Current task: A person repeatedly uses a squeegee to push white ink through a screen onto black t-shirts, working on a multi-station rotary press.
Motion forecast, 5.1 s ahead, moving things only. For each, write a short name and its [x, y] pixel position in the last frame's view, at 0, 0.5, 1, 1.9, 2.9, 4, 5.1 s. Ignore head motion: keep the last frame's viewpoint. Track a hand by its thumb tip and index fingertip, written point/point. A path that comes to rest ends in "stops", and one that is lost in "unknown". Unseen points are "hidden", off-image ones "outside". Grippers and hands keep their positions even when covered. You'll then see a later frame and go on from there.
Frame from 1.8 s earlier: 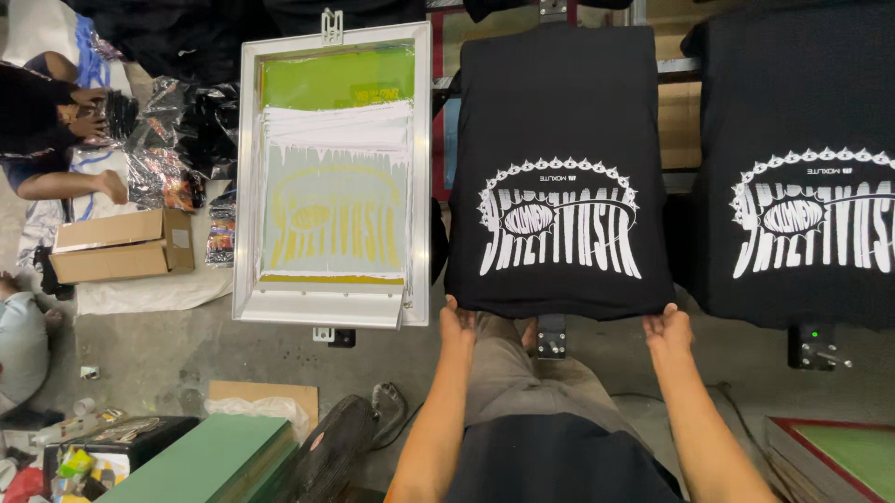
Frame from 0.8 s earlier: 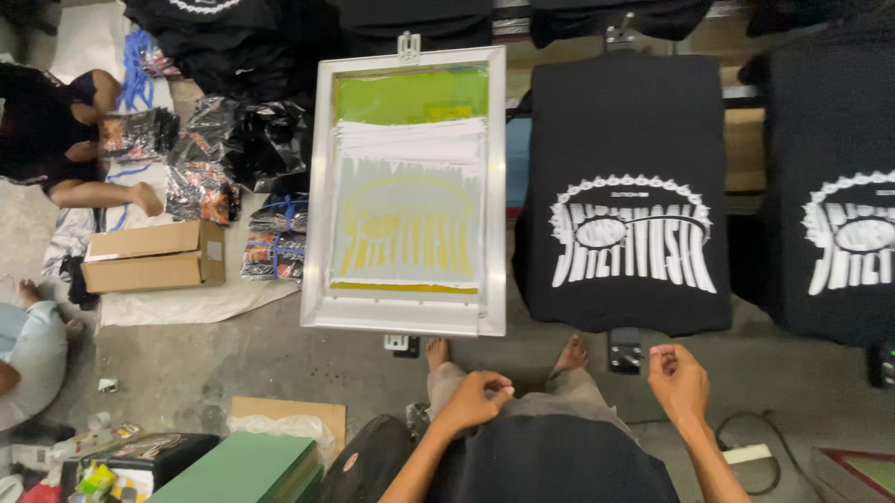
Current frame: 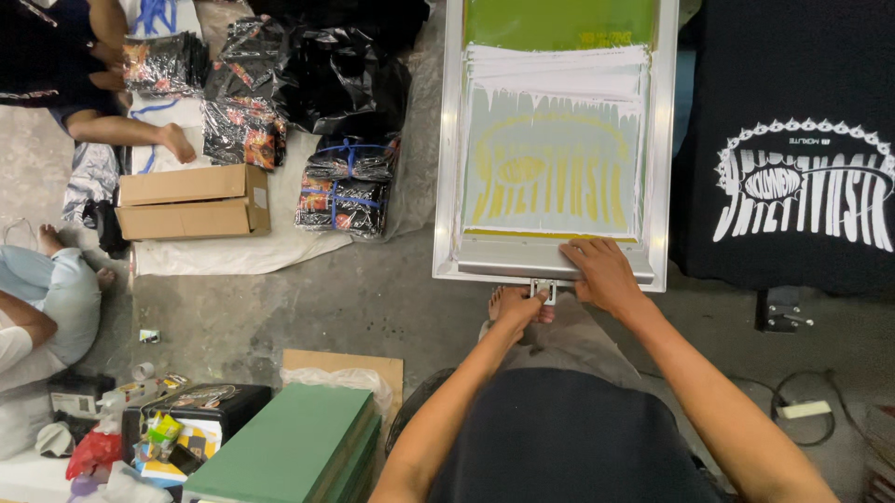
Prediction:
aluminium squeegee with yellow blade: [548, 256] [559, 248] [564, 94] [572, 132] [557, 81] [552, 254] [544, 230]
aluminium-framed printing screen with green mesh: [557, 123] [555, 130] [555, 138] [560, 136] [559, 143] [553, 129] [552, 128]
left hand: [550, 294]/[537, 297] [547, 290]/[545, 298] [547, 289]/[548, 299] [547, 288]/[549, 296] [544, 292]/[523, 300] [548, 288]/[545, 293] [471, 246]/[477, 221]
right hand: [582, 283]/[564, 251] [567, 261]/[555, 243] [576, 95]/[556, 77] [585, 135]/[571, 121] [569, 84]/[550, 67] [559, 267]/[548, 250] [606, 241]/[600, 224]

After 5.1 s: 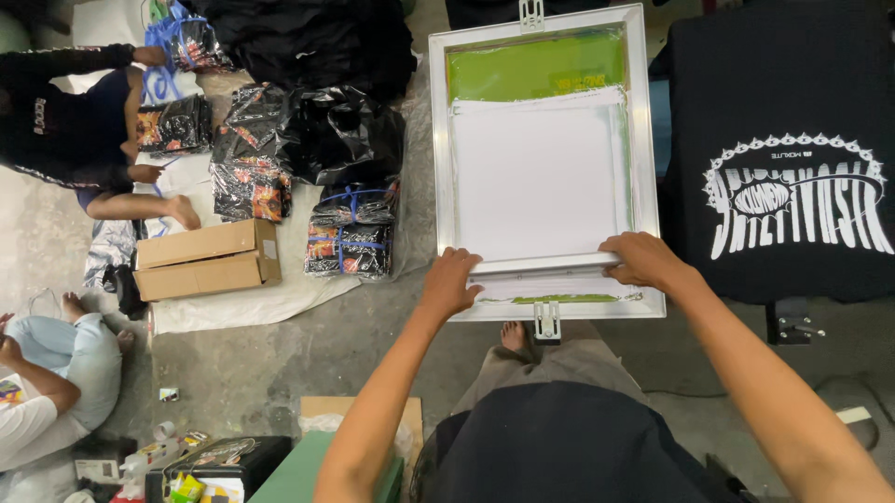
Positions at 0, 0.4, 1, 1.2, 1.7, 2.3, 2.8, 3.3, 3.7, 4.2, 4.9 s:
aluminium squeegee with yellow blade: [545, 264] [548, 283] [547, 291] [546, 301] [548, 302] [541, 173] [545, 221] [550, 296] [545, 220] [546, 236] [542, 176]
left hand: [476, 288]/[479, 263] [474, 294]/[478, 289] [475, 304]/[482, 291] [481, 323]/[484, 304] [490, 329]/[495, 291] [481, 199]/[489, 163] [481, 240]/[487, 214] [490, 320]/[496, 281] [488, 241]/[493, 208] [484, 255]/[491, 228] [481, 199]/[491, 168]
right hand: [607, 272]/[599, 255] [611, 288]/[604, 278] [626, 305]/[610, 286] [620, 329]/[605, 298] [613, 332]/[600, 287] [603, 187]/[590, 152] [612, 236]/[596, 207] [612, 323]/[598, 280] [604, 238]/[595, 204] [614, 256]/[600, 226] [601, 189]/[590, 161]

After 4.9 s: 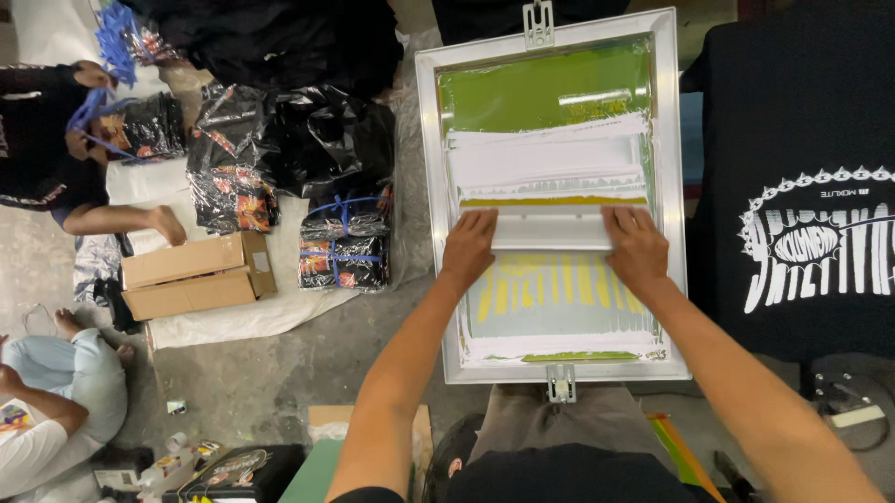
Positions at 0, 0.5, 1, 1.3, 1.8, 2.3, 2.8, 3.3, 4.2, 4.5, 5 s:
aluminium squeegee with yellow blade: [552, 226] [560, 351] [555, 244] [555, 234] [560, 322] [554, 219] [561, 347] [554, 214] [556, 264] [553, 207] [558, 344]
left hand: [483, 248]/[494, 216] [499, 362]/[505, 335] [484, 259]/[497, 236] [482, 246]/[494, 225] [496, 327]/[505, 307] [479, 232]/[492, 212] [497, 350]/[506, 330] [484, 235]/[495, 208] [489, 276]/[499, 253] [477, 226]/[491, 202] [487, 347]/[501, 323]
right hand: [621, 243]/[609, 213] [626, 385]/[615, 342] [621, 260]/[611, 230] [631, 257]/[613, 227] [624, 355]/[612, 309] [634, 238]/[612, 211] [624, 371]/[615, 333] [624, 237]/[609, 202] [619, 286]/[611, 250] [627, 236]/[610, 198] [634, 387]/[614, 344]

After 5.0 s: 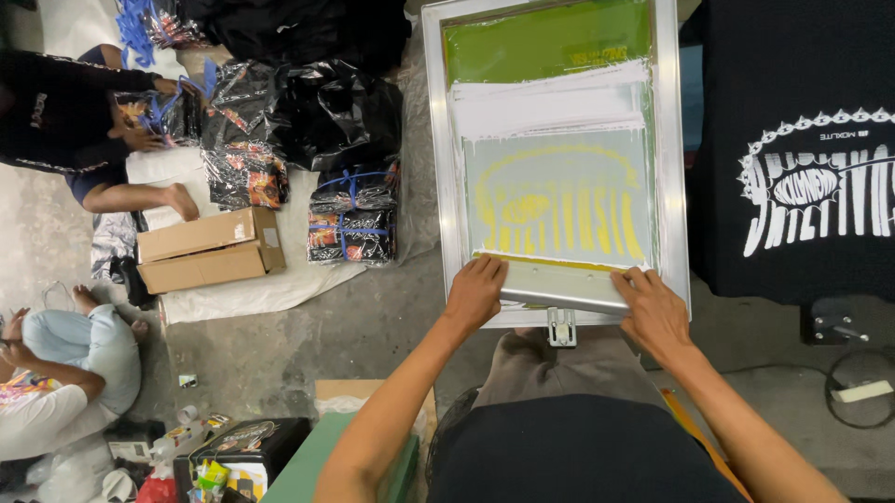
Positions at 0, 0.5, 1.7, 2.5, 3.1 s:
aluminium squeegee with yellow blade: [559, 284] [573, 252] [572, 260] [563, 296] [560, 298]
left hand: [491, 290]/[505, 266] [503, 232]/[519, 213] [501, 249]/[520, 229] [491, 309]/[501, 284] [481, 332]/[436, 290]
right hand: [633, 322]/[614, 282] [641, 313]/[630, 270] [635, 312]/[629, 275] [649, 324]/[623, 287] [650, 320]/[618, 291]

